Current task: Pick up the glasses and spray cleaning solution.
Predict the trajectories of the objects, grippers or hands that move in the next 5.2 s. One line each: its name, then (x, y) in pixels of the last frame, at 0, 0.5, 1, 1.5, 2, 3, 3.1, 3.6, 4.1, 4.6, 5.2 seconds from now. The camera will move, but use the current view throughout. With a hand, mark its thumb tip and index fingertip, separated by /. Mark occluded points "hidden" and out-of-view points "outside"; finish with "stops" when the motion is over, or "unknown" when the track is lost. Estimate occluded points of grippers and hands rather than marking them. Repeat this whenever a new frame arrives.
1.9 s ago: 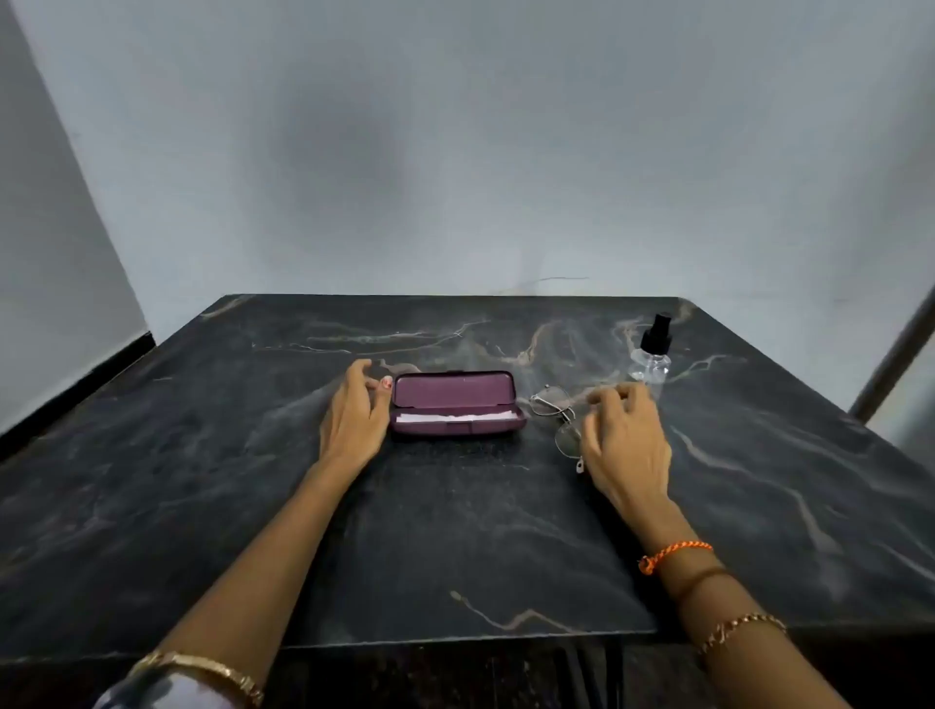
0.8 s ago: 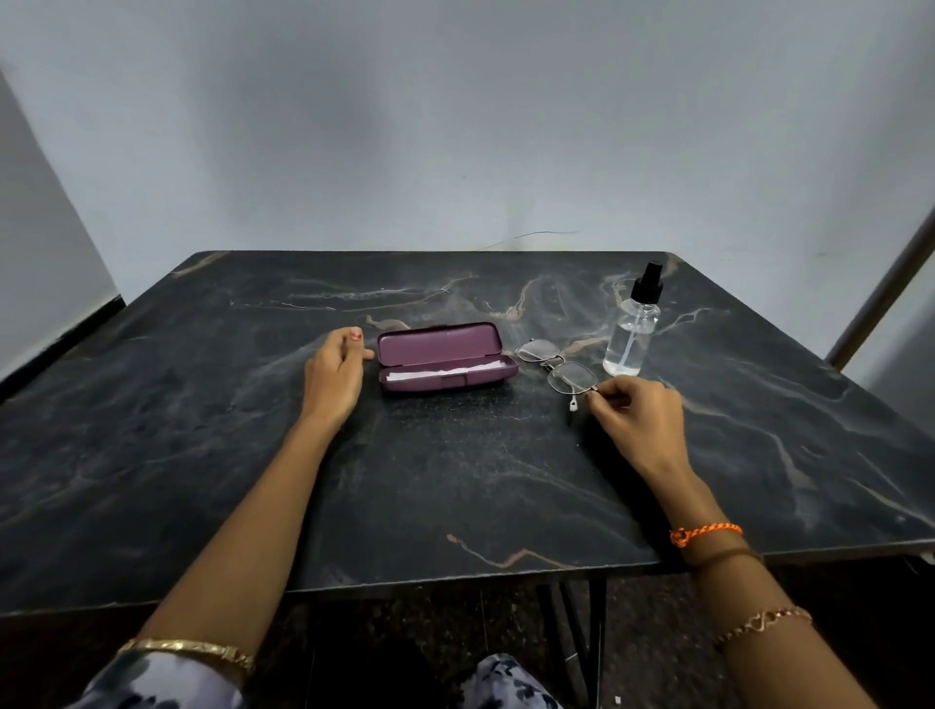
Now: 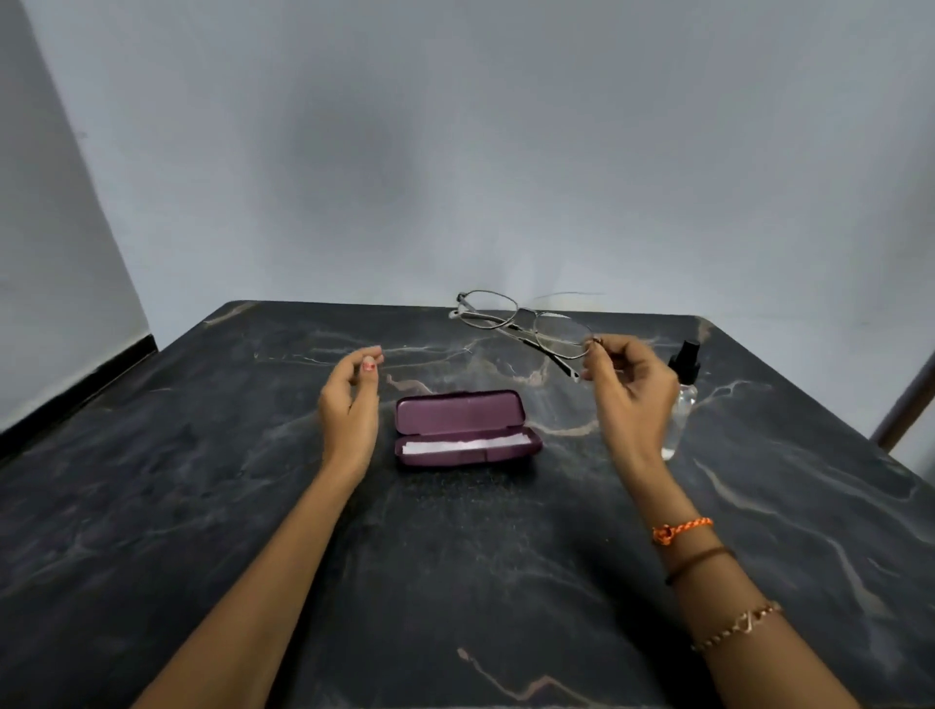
metal-framed glasses: (524, 323) (500, 339) (503, 352) (525, 337) (534, 342) (577, 344) (580, 320) (613, 313) (587, 317) (591, 323) (602, 333)
clear spray bottle with black nozzle: (681, 401) (681, 401) (681, 401) (681, 401) (681, 401) (681, 401) (681, 401) (672, 376) (659, 373) (636, 375) (643, 375)
left hand: (368, 358)/(379, 346) (439, 330)/(457, 322) (434, 339)/(456, 341) (459, 342)/(454, 334) (463, 334)/(461, 327) (496, 349)/(491, 322) (502, 330)/(496, 304) (542, 324)/(536, 297) (523, 331)/(515, 305) (527, 334)/(523, 311) (540, 339)/(539, 319)
right hand: (589, 342)/(583, 335) (557, 352)/(550, 347) (560, 354)/(555, 349) (584, 335)/(586, 322) (600, 339)/(598, 325) (651, 336)/(675, 305) (668, 342)/(692, 311) (638, 364)/(691, 321) (632, 361)/(668, 313) (607, 362)/(633, 315) (615, 358)/(642, 316)

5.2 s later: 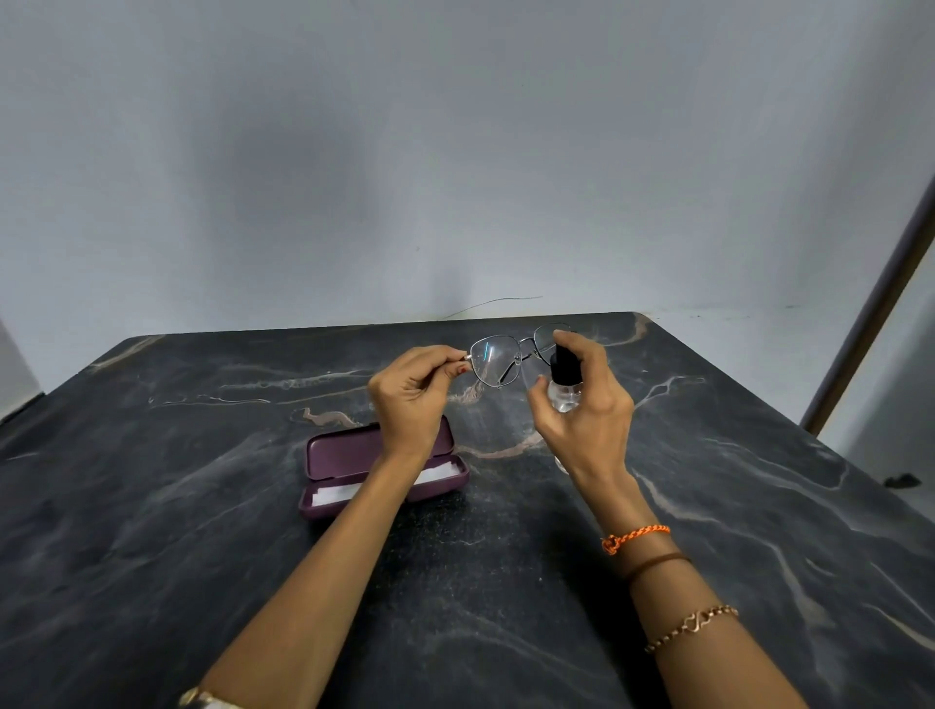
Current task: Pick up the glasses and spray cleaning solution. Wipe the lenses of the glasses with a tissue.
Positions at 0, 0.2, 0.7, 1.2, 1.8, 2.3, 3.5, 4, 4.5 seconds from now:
metal-framed glasses: (524, 349) (523, 351) (522, 348) (520, 347) (516, 342) (517, 335) (361, 348) (361, 354) (364, 355)
clear spray bottle with black nozzle: (564, 396) (555, 398) (588, 394) (609, 390) (607, 396) hidden (611, 419) stops
white tissue: (427, 474) (427, 474) (427, 474) (427, 474) (427, 474) (427, 474) (427, 474) (400, 479) (405, 464)
purple glasses case: (371, 468) (371, 468) (371, 468) (371, 468) (371, 468) (371, 468) (371, 468) (356, 473) (340, 474)
left hand: (459, 361)/(455, 340) (458, 359)/(452, 337) (454, 359)/(449, 339) (453, 359)/(447, 340) (448, 358)/(439, 331) (444, 351)/(435, 325) (289, 365)/(275, 344) (287, 369)/(277, 351) (291, 372)/(281, 356)
right hand: (538, 376)/(558, 331) (531, 381)/(548, 329) (566, 375)/(600, 324) (587, 374)/(620, 325) (580, 378)/(637, 341) (566, 369)/(605, 335) (416, 457)/(439, 456) (422, 479)/(437, 470) (408, 454)/(416, 461)

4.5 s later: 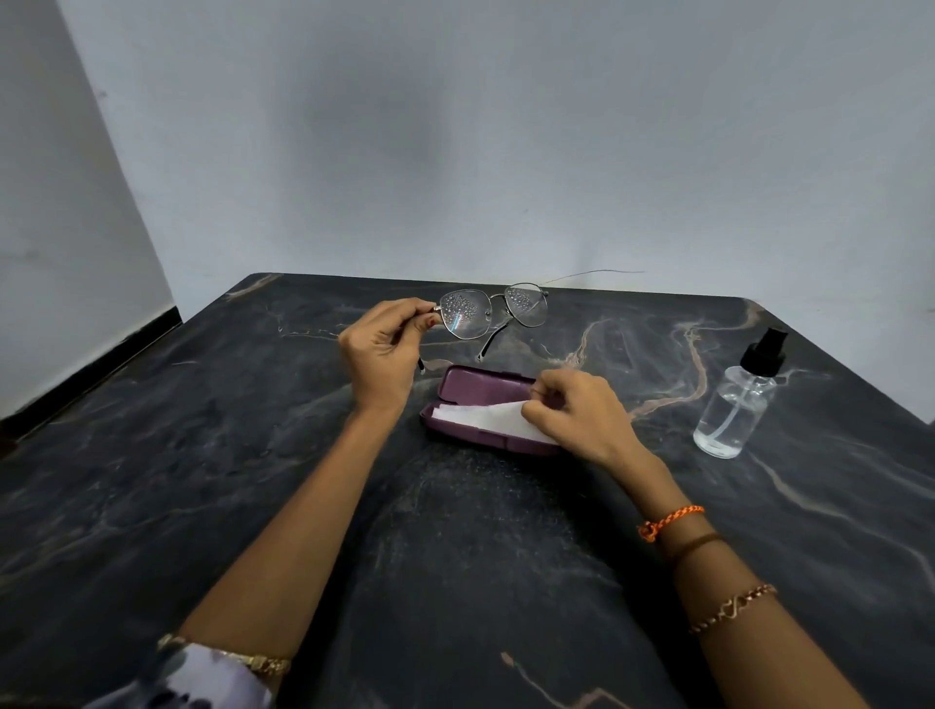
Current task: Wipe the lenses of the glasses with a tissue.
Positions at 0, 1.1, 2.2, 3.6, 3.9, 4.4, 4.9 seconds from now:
metal-framed glasses: (497, 306) (534, 310) (578, 349) (578, 348) (585, 349) (570, 346) (590, 344)
white tissue: (497, 420) (598, 318) (603, 325) (609, 332) (627, 326) (602, 337) (623, 327)
purple glasses case: (489, 409) (516, 414) stops
left hand: (428, 313)/(421, 297) (460, 319)/(460, 305) (507, 349)/(514, 342) (498, 343)/(508, 336) (499, 344)/(510, 337) (494, 338)/(500, 329) (506, 350)/(518, 345)
right hand: (527, 405)/(536, 413) (621, 339)/(611, 323) (607, 324)/(606, 318) (609, 327)/(613, 319) (626, 312)/(623, 319) (597, 338)/(611, 331) (624, 315)/(626, 314)

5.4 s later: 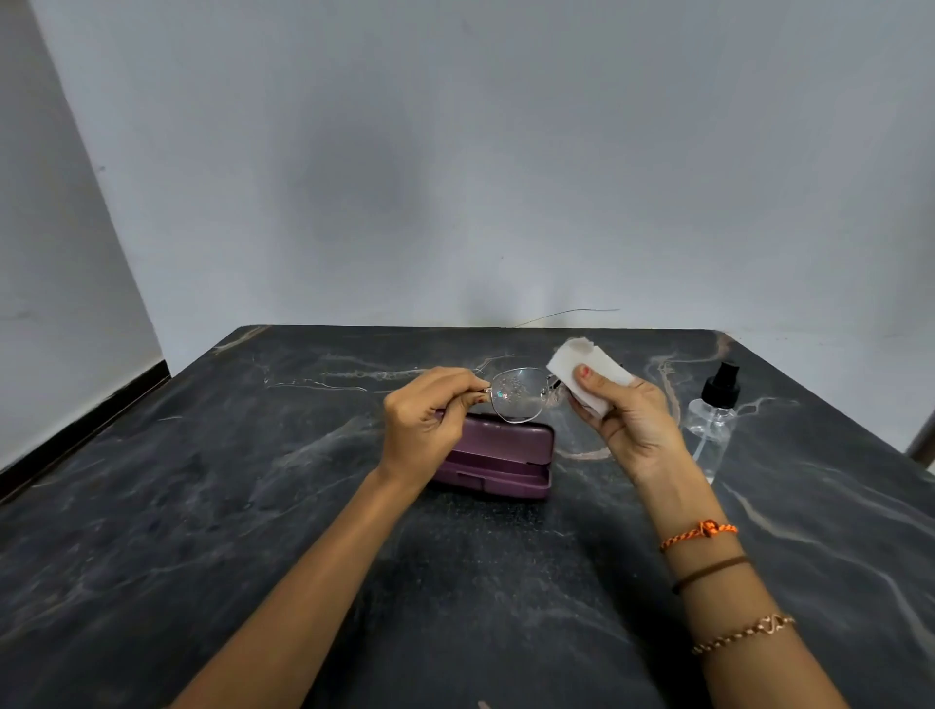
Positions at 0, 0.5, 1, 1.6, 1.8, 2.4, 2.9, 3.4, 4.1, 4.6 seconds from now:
metal-framed glasses: (548, 387) (545, 381) (533, 381) (542, 383) (535, 381) (530, 371) (530, 382) stops
left hand: (474, 387)/(480, 379) (469, 387)/(474, 377) (462, 376)/(462, 369) (467, 383)/(474, 374) (458, 381)/(466, 371) (451, 370)/(454, 368) (459, 379)/(462, 373) stops
right hand: (574, 376)/(576, 360) (583, 357)/(584, 355) (558, 373)/(562, 370) (580, 354)/(575, 356) (561, 360)/(560, 355) (581, 356)/(579, 355) (556, 371)/(559, 364) (564, 361)/(569, 353) (562, 371)/(576, 351) (565, 374)/(575, 357)

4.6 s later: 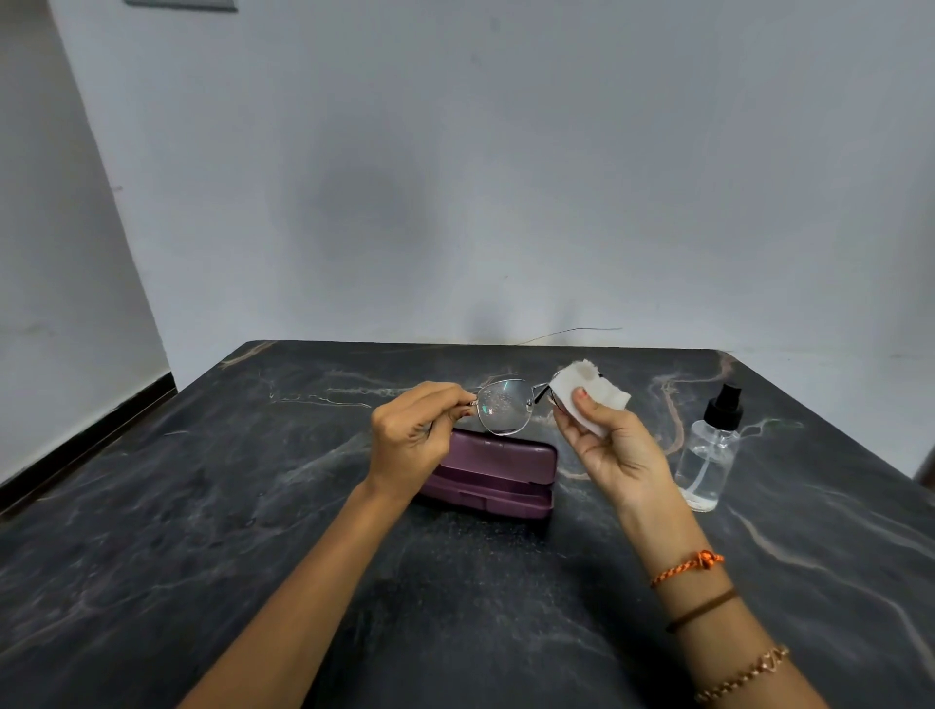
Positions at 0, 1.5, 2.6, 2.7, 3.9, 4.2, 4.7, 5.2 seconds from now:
metal-framed glasses: (536, 398) (550, 406) (554, 404) (550, 403) (515, 380) (498, 356) (515, 367) (560, 380)
white tissue: (587, 395) (606, 381) (597, 378) (593, 381) (604, 383) (579, 396) (531, 409) (538, 395)
left hand: (463, 400)/(468, 391) (474, 408)/(479, 404) (472, 416)/(483, 409) (467, 412)/(478, 405) (429, 379)/(439, 374) (418, 375)/(425, 364) (440, 385)/(450, 381) (473, 407)/(483, 400)
right hand: (568, 393)/(577, 377) (588, 373)/(588, 371) (584, 375)/(589, 363) (581, 378)/(583, 368) (601, 366)/(591, 376) (584, 377)/(573, 381) (545, 391)/(520, 390) (534, 389)/(519, 377)

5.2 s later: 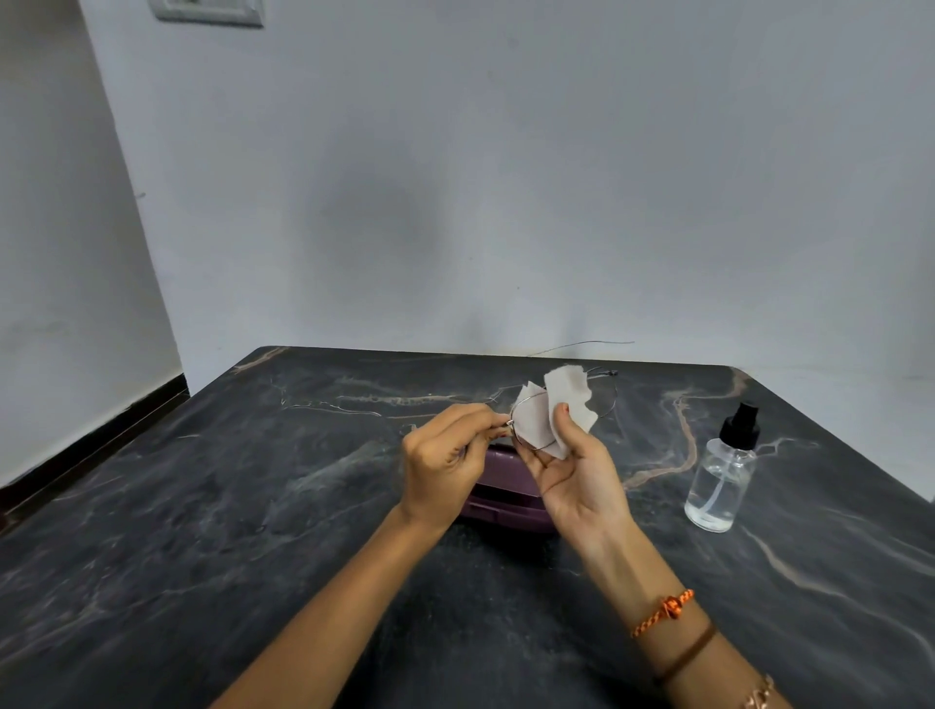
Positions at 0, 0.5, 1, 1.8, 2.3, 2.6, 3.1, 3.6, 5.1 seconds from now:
metal-framed glasses: (574, 395) (563, 409) (570, 407) (577, 389) (577, 384) (585, 387) (584, 383) (576, 388) (560, 369)
white tissue: (552, 409) (541, 411) (547, 406) (542, 427) (549, 406) (547, 410) (549, 404) (565, 422) (560, 411)
left hand: (487, 420)/(496, 413) (475, 417)/(489, 412) (492, 420)/(501, 411) (490, 422)/(505, 416) (505, 429)/(511, 422) (506, 426)/(512, 421) (514, 432)/(520, 425) (504, 420)/(509, 409) (497, 415)/(504, 405)
right hand: (548, 403)/(533, 391) (550, 399)/(522, 395) (546, 402)/(532, 406) (538, 435)/(533, 412) (545, 413)/(531, 397) (546, 410)/(531, 404) (546, 409)/(539, 393) (553, 421)/(551, 416) (551, 401)/(548, 395)

